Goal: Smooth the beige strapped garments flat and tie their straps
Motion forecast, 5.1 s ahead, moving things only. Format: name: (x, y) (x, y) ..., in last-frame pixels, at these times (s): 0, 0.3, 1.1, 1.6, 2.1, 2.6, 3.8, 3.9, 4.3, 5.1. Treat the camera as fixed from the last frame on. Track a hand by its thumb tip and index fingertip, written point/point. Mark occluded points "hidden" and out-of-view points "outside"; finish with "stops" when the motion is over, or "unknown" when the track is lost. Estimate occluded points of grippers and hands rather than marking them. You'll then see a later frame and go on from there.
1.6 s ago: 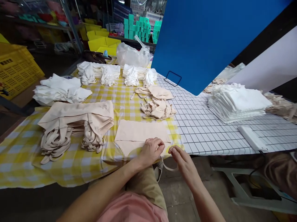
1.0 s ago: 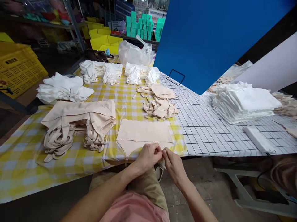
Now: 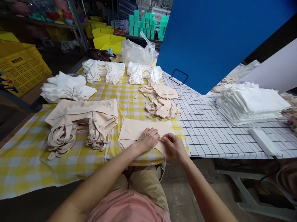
left hand: (158, 139)/(158, 140) (156, 139)/(157, 139) (157, 138)/(156, 139) (157, 137)/(156, 139) (157, 139)/(158, 139) (157, 142)/(158, 140) (126, 147)/(130, 138) (129, 149)/(130, 138) (131, 152)/(130, 138) (132, 147)/(134, 142)
right hand: (163, 137)/(163, 140) (160, 136)/(158, 138) (158, 135)/(156, 137) (159, 135)/(158, 139) (166, 145)/(164, 145) (172, 167)/(171, 160) (126, 175)/(125, 179) (133, 181)/(131, 176) (147, 188)/(137, 190) (151, 142)/(151, 152)

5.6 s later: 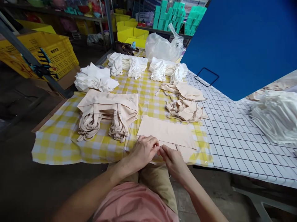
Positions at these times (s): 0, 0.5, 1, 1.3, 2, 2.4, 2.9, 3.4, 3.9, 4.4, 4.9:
left hand: (159, 147)/(158, 150) (155, 148)/(152, 154) (155, 137)/(156, 137) (156, 134)/(156, 135) (156, 133)/(155, 136) (156, 133)/(155, 136) (156, 133)/(155, 136) (156, 133)/(155, 136) (142, 140)/(149, 142) (142, 138)/(148, 140) (149, 128)/(147, 120)
right hand: (160, 149)/(161, 158) (158, 151)/(156, 155) (163, 136)/(162, 140) (161, 135)/(162, 138) (163, 134)/(161, 138) (163, 134)/(162, 137) (162, 133)/(161, 137) (160, 133)/(160, 136) (156, 180)/(151, 170) (185, 150)/(180, 148) (188, 130)/(191, 135)

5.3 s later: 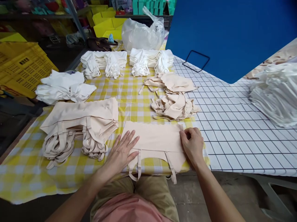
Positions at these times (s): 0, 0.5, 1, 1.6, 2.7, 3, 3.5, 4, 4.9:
beige strapped camisole top: (155, 142) (153, 140) (153, 142) (152, 142) (154, 158) (154, 159) (153, 159) hidden (66, 122)
left hand: (136, 151)/(140, 137) (134, 160)/(142, 150) (128, 136)/(127, 128) (127, 129)/(126, 132) (117, 161)/(124, 166) (116, 165)/(128, 163) (116, 164)/(128, 164) (54, 139)/(75, 142) (51, 107)/(56, 113)
right hand: (182, 131)/(184, 135) (171, 159)/(165, 151) (184, 139)/(183, 137) (178, 132)/(182, 134) (189, 169)/(188, 170) (189, 172)/(184, 169) (192, 171)/(185, 169) (220, 148)/(207, 135) (103, 102)/(112, 107)

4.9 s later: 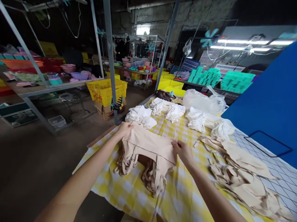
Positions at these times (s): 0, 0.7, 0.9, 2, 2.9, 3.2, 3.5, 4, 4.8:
beige strapped camisole top: (241, 185) (241, 185) (241, 185) (245, 184) (216, 218) (217, 218) outside outside outside
left hand: (135, 126)/(133, 130) (138, 125)/(135, 128) (138, 127)/(136, 129) outside (207, 206)/(198, 199) (208, 199)/(200, 201) (210, 208)/(201, 210) (218, 216)/(209, 220) outside
right hand: (172, 142)/(177, 149) (174, 140)/(175, 145) (173, 142)/(174, 147) (251, 193)/(253, 195) outside/(242, 211) (247, 211)/(240, 203) outside (217, 217)/(209, 211) outside

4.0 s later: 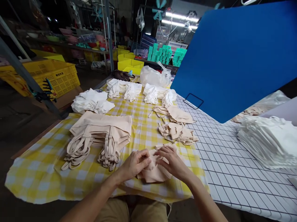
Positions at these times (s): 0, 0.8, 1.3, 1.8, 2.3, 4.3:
beige strapped camisole top: (155, 166) (161, 176) (173, 190) (170, 170) (162, 159) (171, 196)
left hand: (152, 159)/(149, 164) (158, 172)/(157, 175) (144, 205)/(141, 197) (142, 152)/(133, 158) (148, 144)/(143, 148) (139, 165)/(136, 170)
right hand: (157, 159)/(153, 158) (172, 166)/(168, 167) unknown

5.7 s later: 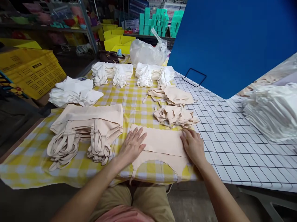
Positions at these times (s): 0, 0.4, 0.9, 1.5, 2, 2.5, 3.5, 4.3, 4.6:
beige strapped camisole top: (160, 146) (161, 146) (159, 145) (157, 144) (156, 144) (159, 145) (160, 145) (153, 145) (154, 145)
left hand: (144, 144)/(147, 134) (143, 144)/(147, 134) (138, 144)/(140, 133) (147, 146)/(147, 133) (140, 148)/(134, 134) (149, 144)/(144, 130) (142, 144)/(138, 130) (185, 181)/(180, 154) (185, 181)/(180, 153)
right hand: (182, 136)/(180, 130) (180, 134)/(183, 137) (182, 131)/(182, 130) (174, 142)/(173, 133) (178, 143)/(177, 135) (176, 143)/(176, 134) (196, 163)/(192, 156) outside outside

